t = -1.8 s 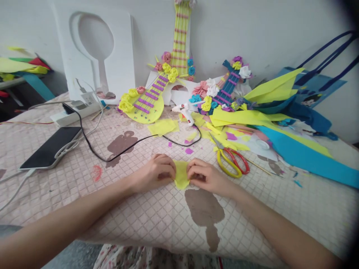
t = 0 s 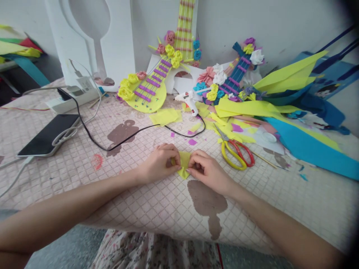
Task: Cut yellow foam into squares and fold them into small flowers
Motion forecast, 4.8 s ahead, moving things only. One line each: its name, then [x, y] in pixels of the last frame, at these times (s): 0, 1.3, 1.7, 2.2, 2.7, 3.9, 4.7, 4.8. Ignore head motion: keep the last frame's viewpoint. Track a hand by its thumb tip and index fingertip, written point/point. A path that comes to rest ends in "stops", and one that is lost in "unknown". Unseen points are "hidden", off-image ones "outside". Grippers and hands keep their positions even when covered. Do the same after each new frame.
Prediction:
left hand: [180, 166]/[178, 167] [177, 167]/[175, 167] [178, 167]/[179, 167] [181, 171]/[179, 168] [182, 189]/[180, 168] [184, 173]/[184, 169] [180, 163]/[179, 153] [179, 163]/[177, 155]
right hand: [190, 170]/[192, 172] [189, 168]/[190, 170] [189, 169]/[187, 171] [187, 171]/[187, 170] [186, 171]/[186, 170] [189, 169]/[191, 166] [196, 157]/[194, 153] [195, 157]/[193, 150]

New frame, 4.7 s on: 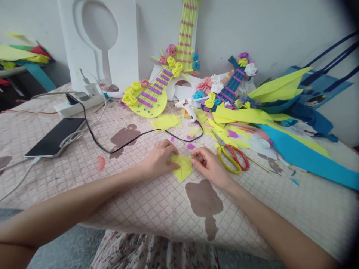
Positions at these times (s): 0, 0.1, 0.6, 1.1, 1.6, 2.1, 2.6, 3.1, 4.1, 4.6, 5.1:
small folded yellow square: [182, 167] [182, 167] [191, 156] [188, 166] [188, 163] [182, 162] [181, 164] [184, 161] [185, 161] stops
left hand: [179, 166]/[178, 156] [178, 165]/[177, 159] [189, 158]/[188, 150] [185, 161]/[181, 162] [185, 159]/[185, 152] [179, 155]/[181, 146] [180, 159]/[183, 148] [175, 169]/[179, 168] [180, 163]/[180, 165] stops
right hand: [194, 161]/[192, 157] [193, 161]/[191, 154] [196, 154]/[197, 156] [194, 158]/[196, 160] [195, 156]/[196, 153] [199, 161]/[190, 161] [195, 168]/[187, 168] [196, 166]/[191, 167] [191, 165]/[193, 167] stops

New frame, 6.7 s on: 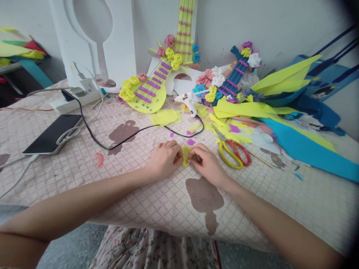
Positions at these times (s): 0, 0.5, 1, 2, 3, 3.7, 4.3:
left hand: [181, 158]/[181, 158] [182, 158]/[182, 159] [184, 164]/[182, 159] [176, 154]/[179, 152] [186, 167]/[187, 161] [179, 152]/[179, 151] [177, 153]/[176, 152]
right hand: [190, 161]/[190, 161] [190, 160]/[190, 161] [190, 162]/[190, 161] [185, 164]/[188, 161] [200, 152]/[196, 153] [193, 151]/[192, 154] [191, 154]/[191, 153]

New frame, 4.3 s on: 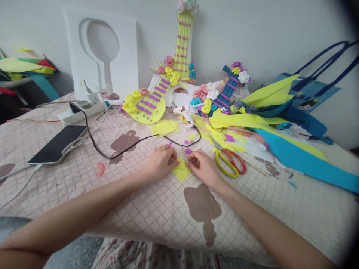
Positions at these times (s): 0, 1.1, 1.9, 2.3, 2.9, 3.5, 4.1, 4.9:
small folded yellow square: [181, 170] [184, 159] [182, 161] [180, 167] [183, 164] stops
left hand: [176, 162]/[175, 161] [185, 168]/[183, 156] [180, 165]/[180, 154] [178, 174]/[180, 167] [176, 170]/[177, 171] [178, 169]/[177, 171] [177, 169]/[177, 171] [176, 169]/[179, 168]
right hand: [189, 163]/[189, 162] [190, 160]/[194, 163] [192, 170]/[187, 165] [189, 172]/[187, 172] [189, 170]/[190, 172] [189, 171]/[190, 172] [189, 170]/[189, 171] [191, 170]/[188, 169]

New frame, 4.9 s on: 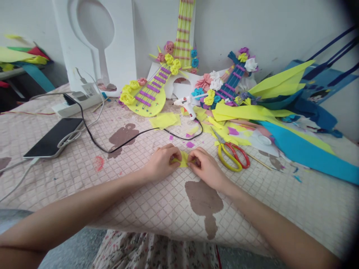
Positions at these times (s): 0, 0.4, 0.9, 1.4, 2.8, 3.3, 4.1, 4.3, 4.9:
left hand: [177, 163]/[180, 162] [182, 163]/[181, 162] [177, 162]/[179, 157] [177, 158]/[177, 156] [186, 155]/[181, 158] [181, 149]/[177, 152] [177, 165]/[179, 165] stops
right hand: [192, 164]/[189, 163] [188, 162]/[189, 163] [192, 164]/[191, 162] [193, 153]/[192, 152] [191, 160]/[190, 159] [189, 167]/[191, 156] [189, 166]/[187, 169] [190, 166]/[189, 168] [189, 167]/[189, 167]

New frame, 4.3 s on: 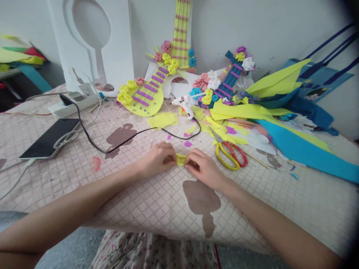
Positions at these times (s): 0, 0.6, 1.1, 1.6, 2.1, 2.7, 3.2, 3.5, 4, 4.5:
right hand: [188, 165]/[187, 167] [187, 166]/[187, 166] [188, 164]/[189, 166] [187, 167]/[188, 168] [187, 166]/[188, 168] [188, 163]/[188, 166] [187, 164]/[188, 166] [187, 164]/[188, 165] [186, 165]/[182, 163] [184, 163]/[182, 159]

